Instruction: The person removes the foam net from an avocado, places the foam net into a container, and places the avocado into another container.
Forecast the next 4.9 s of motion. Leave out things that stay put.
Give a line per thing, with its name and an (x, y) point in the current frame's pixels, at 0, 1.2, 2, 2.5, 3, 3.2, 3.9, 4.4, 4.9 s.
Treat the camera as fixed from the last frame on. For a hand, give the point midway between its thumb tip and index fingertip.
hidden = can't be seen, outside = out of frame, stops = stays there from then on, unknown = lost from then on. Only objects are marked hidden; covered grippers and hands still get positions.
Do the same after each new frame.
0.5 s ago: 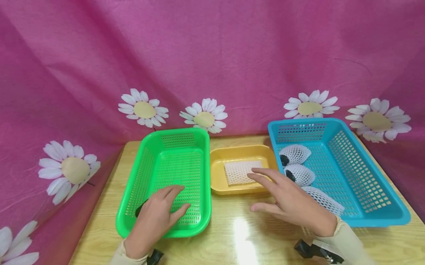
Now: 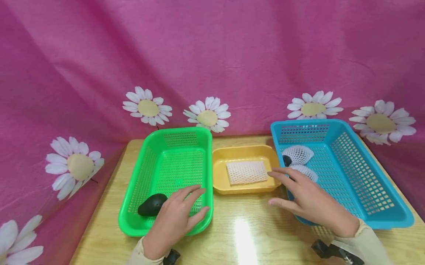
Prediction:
white foam net: (308, 194) (308, 194) (308, 194) (295, 190) (293, 190) (292, 191) (292, 192) (291, 190) (287, 193)
left hand: (209, 198) (243, 199) (250, 203) (254, 206) (257, 209) (260, 213) stops
right hand: (269, 186) (292, 184) (300, 195) (303, 196) (302, 198) (301, 199) (301, 200) (303, 196) (304, 194)

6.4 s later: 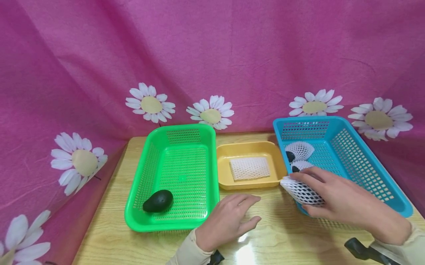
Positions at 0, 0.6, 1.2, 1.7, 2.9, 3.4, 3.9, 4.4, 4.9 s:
dark green avocado: (307, 192) (285, 205) (265, 212) (264, 219) (262, 224) (262, 224) (259, 222) stops
white foam net: (303, 191) (281, 204) (262, 212) (261, 219) (261, 224) stops
left hand: (261, 205) (256, 200) (247, 207) (247, 210) (252, 219) (253, 217) (253, 220) (257, 220) (261, 218)
right hand: (295, 189) (276, 200) (258, 206) (256, 212) (257, 219) (255, 220) (255, 218) stops

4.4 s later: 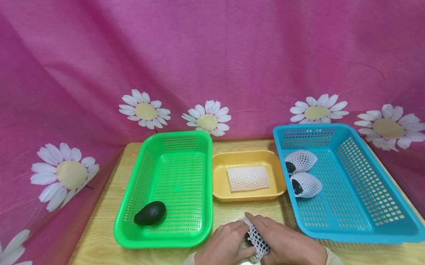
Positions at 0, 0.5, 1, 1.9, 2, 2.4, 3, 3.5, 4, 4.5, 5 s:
dark green avocado: (254, 239) (254, 238) (253, 238) (249, 236) stops
right hand: (252, 231) (249, 232) (255, 231) (259, 228) (259, 228) (259, 228) (258, 228) (259, 227) (261, 231) (260, 240) (269, 223)

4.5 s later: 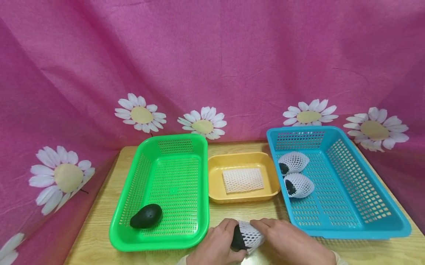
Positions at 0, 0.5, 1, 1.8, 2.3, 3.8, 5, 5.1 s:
white foam net: (252, 236) (256, 234) (255, 234) (250, 216) (245, 197) (233, 165) (233, 172) (233, 173)
right hand: (255, 240) (264, 223) (264, 219) (260, 202) (256, 188) (242, 160) (243, 174) (244, 177)

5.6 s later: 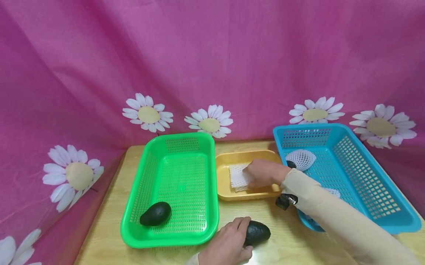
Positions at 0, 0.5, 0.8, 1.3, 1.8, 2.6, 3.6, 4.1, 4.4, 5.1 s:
white foam net: (242, 175) (244, 177) (250, 178) stops
right hand: (251, 183) (251, 179) (250, 177) (251, 187) (254, 199) (252, 218) (250, 226) (248, 226) (249, 227) (244, 224)

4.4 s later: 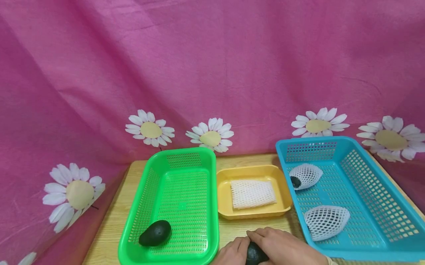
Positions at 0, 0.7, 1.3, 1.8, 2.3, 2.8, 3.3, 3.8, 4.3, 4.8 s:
dark green avocado: (256, 253) (257, 253) (255, 248) (247, 241) (229, 229) (199, 220) (184, 220) (181, 222) (184, 226) (185, 231)
left hand: (255, 244) (256, 243) (256, 239) (249, 234) (229, 225) (203, 215) (188, 216) (186, 218) (189, 222) (189, 226)
right hand: (252, 247) (246, 244) (246, 238) (243, 231) (241, 224) (235, 228) (231, 232) (230, 231) (226, 235) (226, 234)

